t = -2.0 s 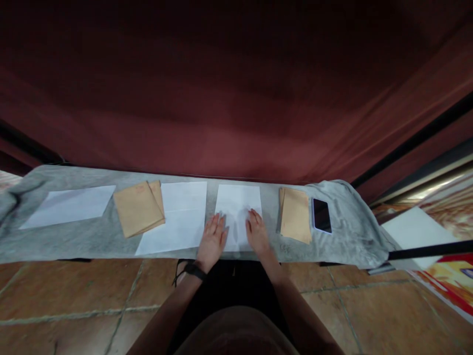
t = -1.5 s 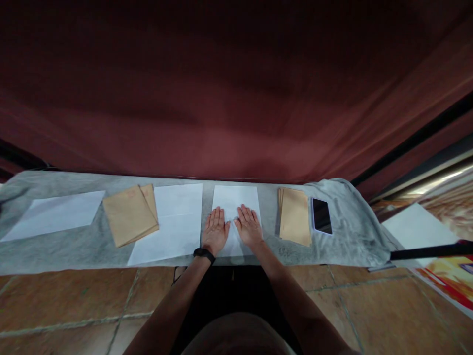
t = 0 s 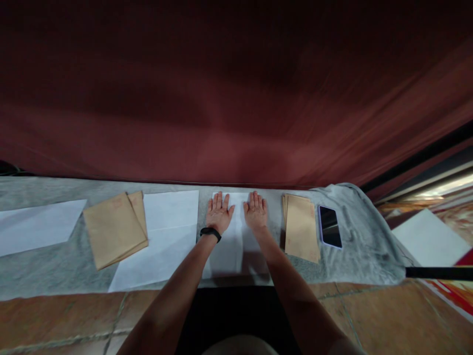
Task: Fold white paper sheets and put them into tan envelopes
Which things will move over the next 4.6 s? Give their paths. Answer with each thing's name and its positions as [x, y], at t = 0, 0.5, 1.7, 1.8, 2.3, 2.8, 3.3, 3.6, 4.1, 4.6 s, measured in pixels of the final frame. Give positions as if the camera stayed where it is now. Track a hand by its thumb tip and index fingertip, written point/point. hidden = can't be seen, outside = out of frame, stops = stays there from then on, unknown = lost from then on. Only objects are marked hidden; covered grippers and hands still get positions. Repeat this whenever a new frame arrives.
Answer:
left hand: [232, 207]/[227, 195] [233, 208]/[228, 196] [241, 253]/[240, 235] [238, 253]/[236, 235] [229, 257]/[225, 238] [229, 258]/[226, 239] [226, 261]/[223, 241] [224, 261]/[220, 242] [233, 255]/[233, 237] [223, 253]/[214, 235]
right hand: [246, 203]/[252, 194] [231, 236]/[235, 221] [247, 240]/[251, 225] [247, 240]/[251, 225] [246, 241]/[249, 226] [234, 261]/[235, 244] [249, 261]/[253, 242] [253, 261]/[257, 243] [240, 254]/[241, 237] [253, 251]/[259, 234]

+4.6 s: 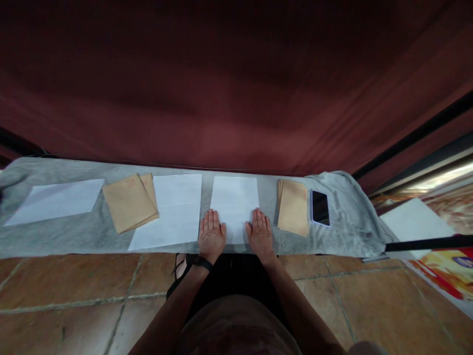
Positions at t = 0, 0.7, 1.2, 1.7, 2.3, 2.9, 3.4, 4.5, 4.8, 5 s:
left hand: [222, 226]/[215, 210] [231, 221]/[227, 206] [227, 215]/[222, 203] [231, 205]/[227, 194] [232, 198]/[230, 188] [231, 189]/[230, 181] [230, 188]/[227, 179] [229, 196]/[225, 186] [231, 239]/[233, 224] [222, 243]/[229, 231]
right hand: [249, 225]/[254, 212] [240, 219]/[243, 206] [246, 213]/[251, 202] [239, 203]/[242, 193] [239, 193]/[242, 185] [235, 187]/[237, 180] [243, 188]/[249, 180] [245, 229]/[247, 215] stops

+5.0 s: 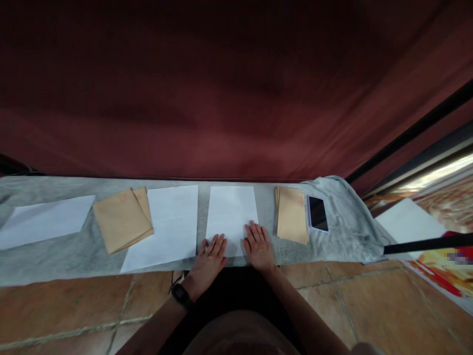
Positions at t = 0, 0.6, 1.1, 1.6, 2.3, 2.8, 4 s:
white paper sheet: [232, 219] [231, 222] [232, 231] [232, 223] stops
left hand: [221, 256]/[228, 243] [214, 261]/[225, 255] [208, 253]/[209, 238] [211, 237]/[205, 219] [210, 237]/[209, 221] [231, 245]/[234, 228] [232, 232]/[233, 218]
right hand: [245, 241]/[246, 227] [260, 256]/[251, 242] [259, 242]/[256, 241] [259, 230]/[257, 227] [260, 233]/[257, 224] [230, 242]/[229, 228] [231, 230]/[233, 218]

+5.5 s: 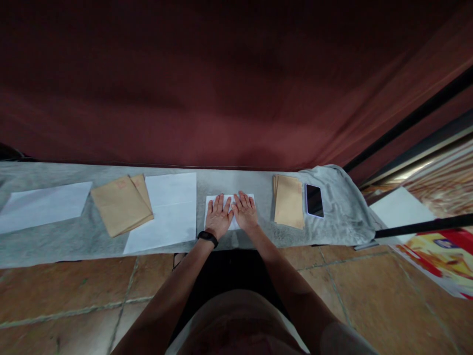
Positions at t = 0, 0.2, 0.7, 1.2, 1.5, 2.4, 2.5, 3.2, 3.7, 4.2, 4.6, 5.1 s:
white paper sheet: [230, 212] [231, 212] [230, 212] [231, 213] [231, 212] [231, 212] [232, 212] [231, 212] [230, 212] [237, 205] [240, 203] [235, 212]
left hand: [231, 211]/[229, 199] [230, 211]/[225, 199] [224, 214]/[216, 202] [228, 234]/[226, 218] [223, 236]/[218, 220] [235, 218]/[231, 205] [232, 215]/[229, 202] [224, 210]/[220, 199] [214, 217]/[206, 206] [222, 209]/[219, 199] [224, 217]/[220, 208] [214, 215]/[211, 198]
right hand: [234, 206]/[235, 196] [239, 206]/[242, 195] [251, 212]/[256, 201] [236, 233]/[239, 217] [243, 233]/[248, 217] [241, 237]/[242, 223] [241, 236]/[243, 221] [236, 207]/[238, 196] [247, 212]/[253, 201] [233, 222]/[231, 208] [256, 207]/[251, 205] unknown

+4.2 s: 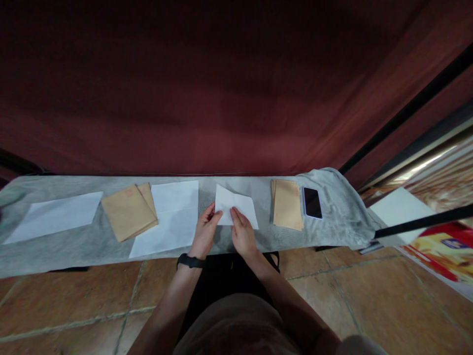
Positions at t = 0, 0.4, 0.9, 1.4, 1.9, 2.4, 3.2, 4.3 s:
white paper sheet: [235, 208] [238, 206] [235, 217] stops
left hand: [221, 211]/[219, 203] [223, 220]/[220, 212] [214, 220]/[212, 203] [215, 222]/[215, 208] [233, 229]/[232, 216] [228, 225]/[220, 212] [237, 218]/[234, 207] [235, 230]/[235, 217]
right hand: [232, 225]/[230, 211] [253, 209]/[249, 207] unknown

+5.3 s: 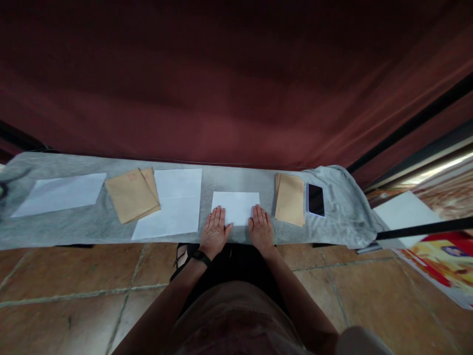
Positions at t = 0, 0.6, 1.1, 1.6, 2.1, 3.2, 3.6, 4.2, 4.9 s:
left hand: [230, 225]/[224, 210] [234, 228]/[233, 213] [238, 231]/[235, 214] [237, 221]/[237, 207] [229, 207]/[226, 195] [238, 217]/[237, 204] [241, 207]/[239, 196] [233, 207]/[233, 194] [225, 209]/[217, 198]
right hand: [252, 221]/[254, 208] [248, 225]/[247, 212] [248, 228]/[251, 214] [239, 216]/[238, 206] [248, 205]/[251, 195] [258, 212]/[258, 212] [259, 212]/[258, 211] [237, 206]/[237, 198] [246, 207]/[250, 197]

